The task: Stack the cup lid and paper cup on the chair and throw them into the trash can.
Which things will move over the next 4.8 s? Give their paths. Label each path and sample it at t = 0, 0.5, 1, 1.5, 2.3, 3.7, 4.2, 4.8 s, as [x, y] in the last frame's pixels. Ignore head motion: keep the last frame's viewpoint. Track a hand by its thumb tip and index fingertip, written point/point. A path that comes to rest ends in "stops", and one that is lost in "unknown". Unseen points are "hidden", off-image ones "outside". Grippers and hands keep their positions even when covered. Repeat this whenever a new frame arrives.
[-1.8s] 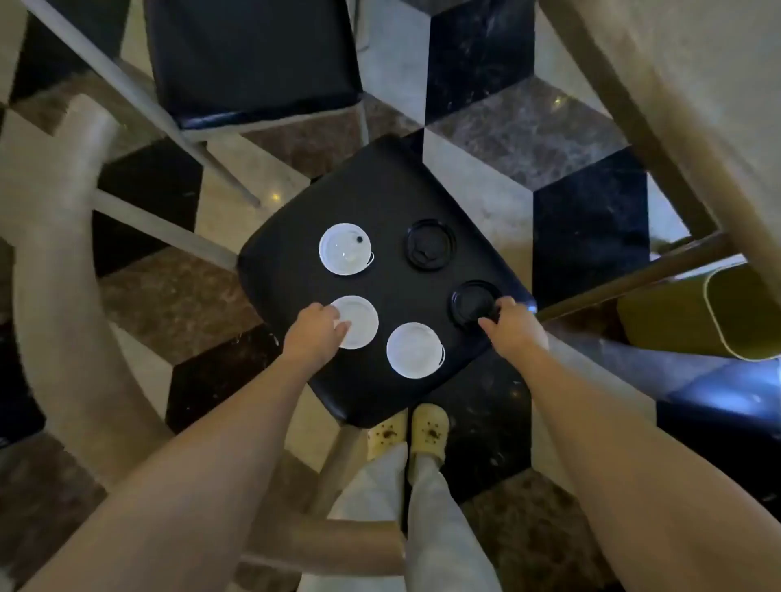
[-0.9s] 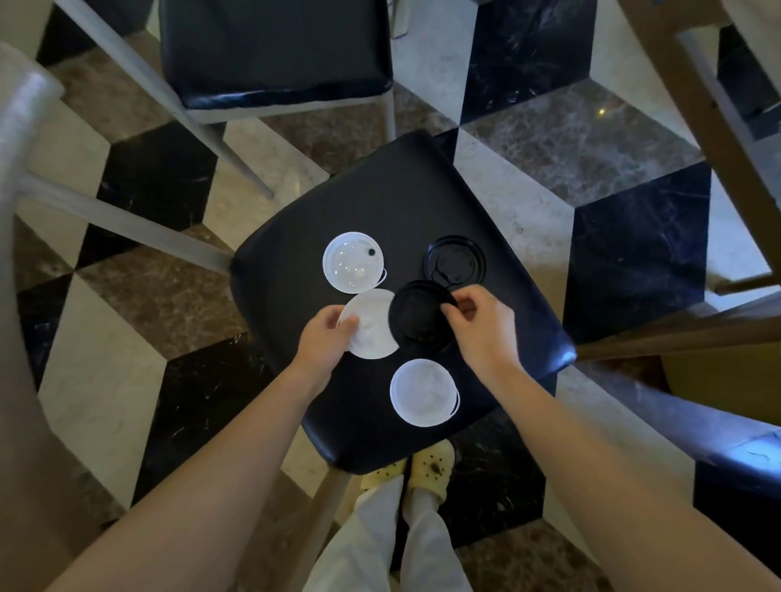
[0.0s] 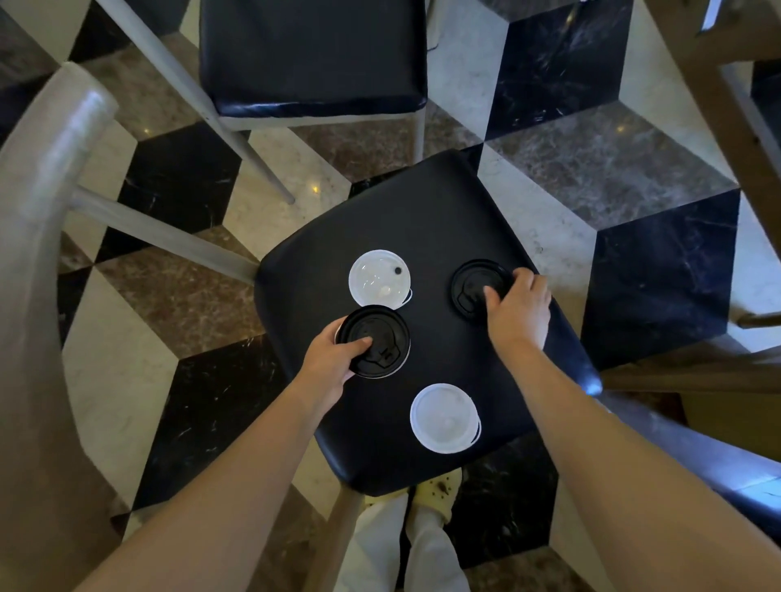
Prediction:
black cup lid: [373, 342] [357, 299] [368, 296] hidden hidden hidden hidden hidden
black cup lid: [480, 290] [440, 257] [393, 282] [386, 292] [404, 322] hidden hidden hidden
white cup lid with tab: [444, 417] [444, 417] [444, 417] [444, 417] [463, 406] [642, 473] outside outside
left hand: [370, 340]/[365, 318] [346, 288]/[343, 270] [340, 262]/[337, 255] [375, 287]/[362, 267] [415, 330]/[407, 311] [705, 516]/[685, 468] outside unknown
right hand: [490, 287]/[518, 275] [466, 258]/[468, 253] [419, 275]/[422, 268] [394, 298]/[405, 268] [494, 399]/[494, 396] [702, 511]/[703, 489] outside unknown

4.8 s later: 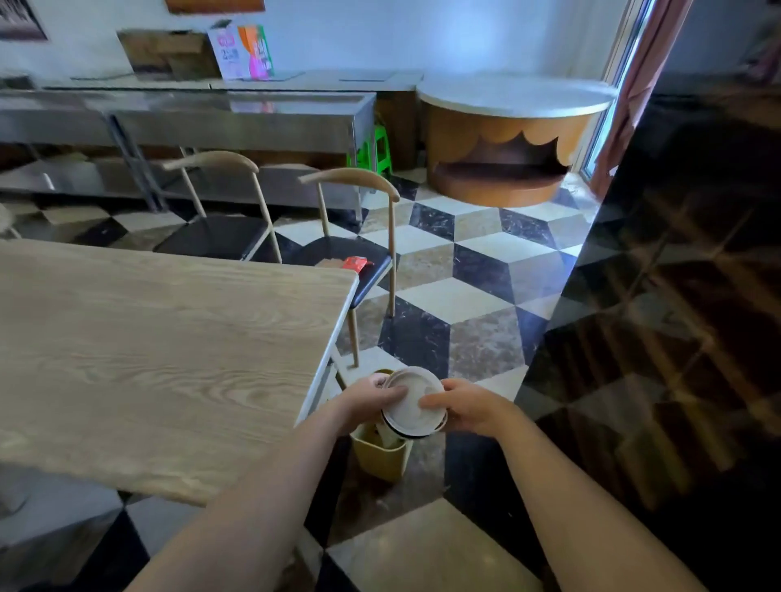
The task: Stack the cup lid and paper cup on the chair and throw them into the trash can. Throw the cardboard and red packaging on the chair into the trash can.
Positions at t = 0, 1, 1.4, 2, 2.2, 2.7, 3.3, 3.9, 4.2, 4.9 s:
white cup lid with tab: [414, 400] [404, 384] [395, 396] [394, 449] [385, 460] stops
left hand: [408, 392]/[404, 387] [357, 310]/[350, 293] [352, 313]/[335, 293] [355, 316]/[340, 294] [351, 313]/[336, 291] [357, 334]/[340, 305] [398, 341]/[391, 339] [449, 313]/[444, 316] [450, 307]/[443, 314] [405, 258]/[404, 269]
right hand: [418, 405]/[415, 398] [405, 351]/[409, 340] [394, 359]/[396, 348] [396, 404]/[397, 391] [391, 409]/[397, 388] [397, 405]/[404, 385] [434, 341]/[442, 341] [480, 312]/[490, 304] [482, 304]/[485, 299] [432, 254]/[432, 259]

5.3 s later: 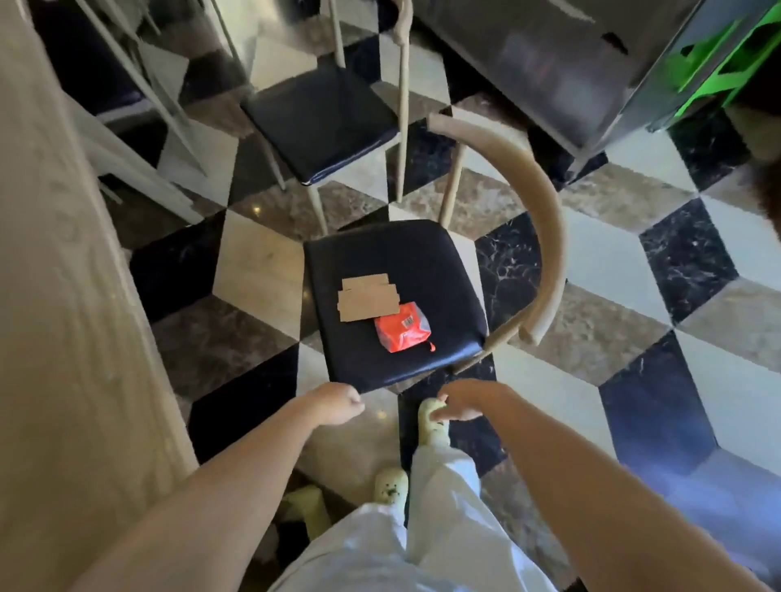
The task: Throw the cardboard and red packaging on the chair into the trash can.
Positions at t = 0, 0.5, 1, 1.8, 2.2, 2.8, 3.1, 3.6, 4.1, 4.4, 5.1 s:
brown cardboard piece: [367, 298] [367, 298] [367, 298] [371, 293] [379, 294] [339, 344] [319, 430] [291, 590] [265, 579] [279, 554] [285, 540]
red plastic packaging: [403, 327] [403, 327] [403, 327] [391, 303] [378, 310] [339, 361] [326, 449] outside [255, 586] [271, 554] [270, 518]
left hand: [363, 402]/[347, 411] [377, 338]/[370, 334] [362, 311]/[339, 296] [362, 305]/[358, 296] [369, 291]/[363, 293] [324, 349]/[317, 351] [308, 452]/[300, 457] outside outside outside outside
right hand: [428, 414]/[441, 396] [416, 325]/[424, 325] [398, 330]/[410, 305] [400, 291]/[404, 288] [380, 305]/[397, 280] [340, 335]/[336, 314] [315, 420]/[301, 402] outside outside outside outside

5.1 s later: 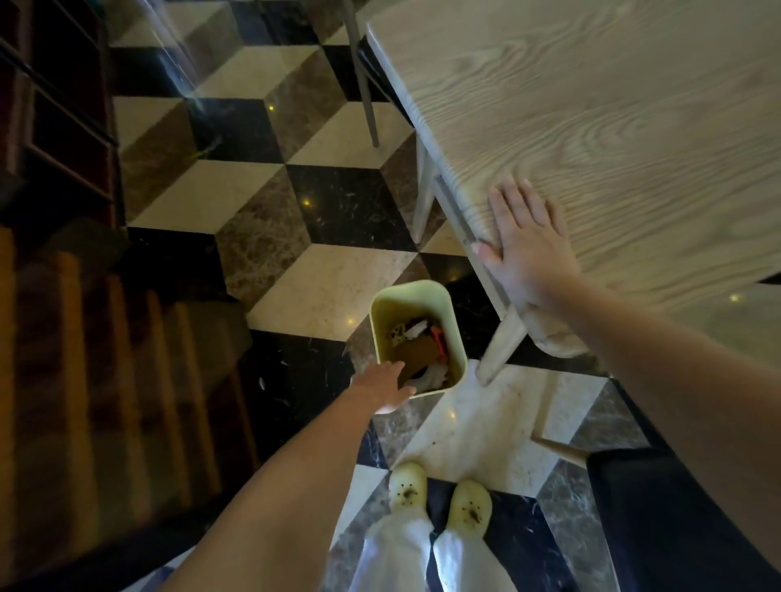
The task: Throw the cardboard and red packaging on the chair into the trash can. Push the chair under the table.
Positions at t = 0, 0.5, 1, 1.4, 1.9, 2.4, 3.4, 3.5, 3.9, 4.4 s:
wooden chair with black seat: [677, 525] [677, 525] [677, 525] [677, 525] outside outside outside outside outside outside
left hand: [414, 386]/[401, 360] [419, 417]/[400, 376] [423, 548]/[415, 486] outside outside outside outside outside outside outside
right hand: [475, 239]/[498, 186] [482, 346]/[491, 287] outside/[511, 509] outside outside outside outside outside outside outside

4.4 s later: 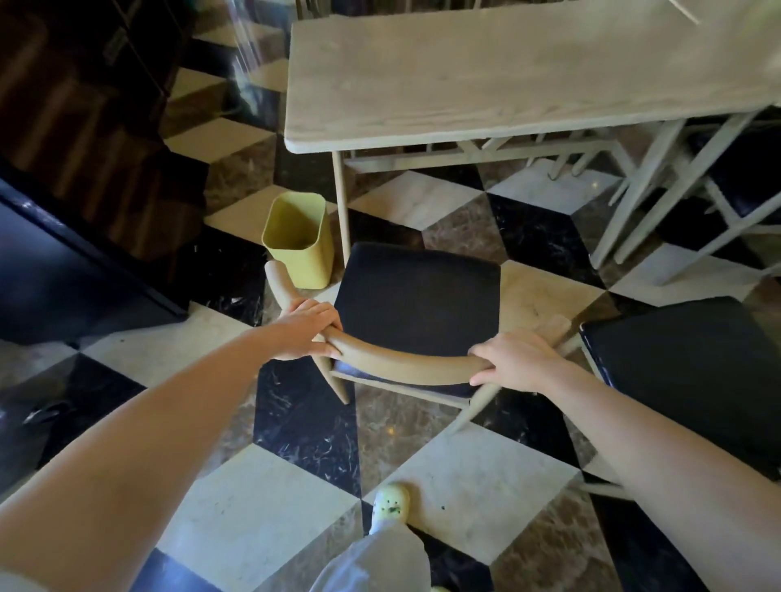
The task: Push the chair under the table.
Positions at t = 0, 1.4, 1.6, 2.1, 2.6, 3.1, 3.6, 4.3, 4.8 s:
wooden chair with black seat: [417, 317] [418, 225] [419, 224] [421, 226] [421, 222] [421, 220] stops
left hand: [341, 351]/[339, 333] [378, 210]/[372, 199] [381, 209]/[374, 200] [391, 207]/[383, 199] [391, 205]/[385, 197] [392, 206]/[386, 198] [429, 283]/[415, 258] [587, 494]/[565, 458] outside
right hand: [463, 374]/[466, 349] [474, 186]/[474, 180] [475, 187]/[474, 181] [482, 198]/[476, 192] [481, 196]/[477, 186] [481, 206]/[480, 187] [489, 287]/[517, 262] [661, 567]/[671, 515] outside

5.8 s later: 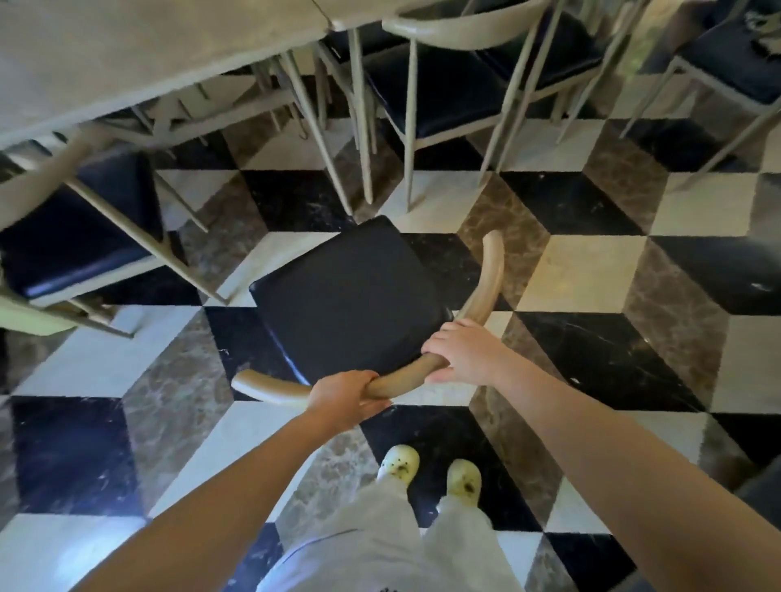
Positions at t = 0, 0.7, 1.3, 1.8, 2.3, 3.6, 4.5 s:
wooden chair with black seat: [354, 311] [361, 308] [326, 250] [285, 212] [262, 160] [240, 124] [211, 113]
left hand: [390, 398]/[380, 383] [369, 385]/[356, 371] [321, 289]/[309, 281] [270, 236]/[260, 231] [233, 176]/[226, 173] [210, 144]/[206, 140] [211, 286]/[200, 293]
right hand: [421, 372]/[420, 352] [454, 333]/[459, 315] [398, 251]/[400, 242] [334, 195]/[338, 189] [298, 140]/[308, 142] [267, 113]/[280, 111] [242, 253]/[240, 246]

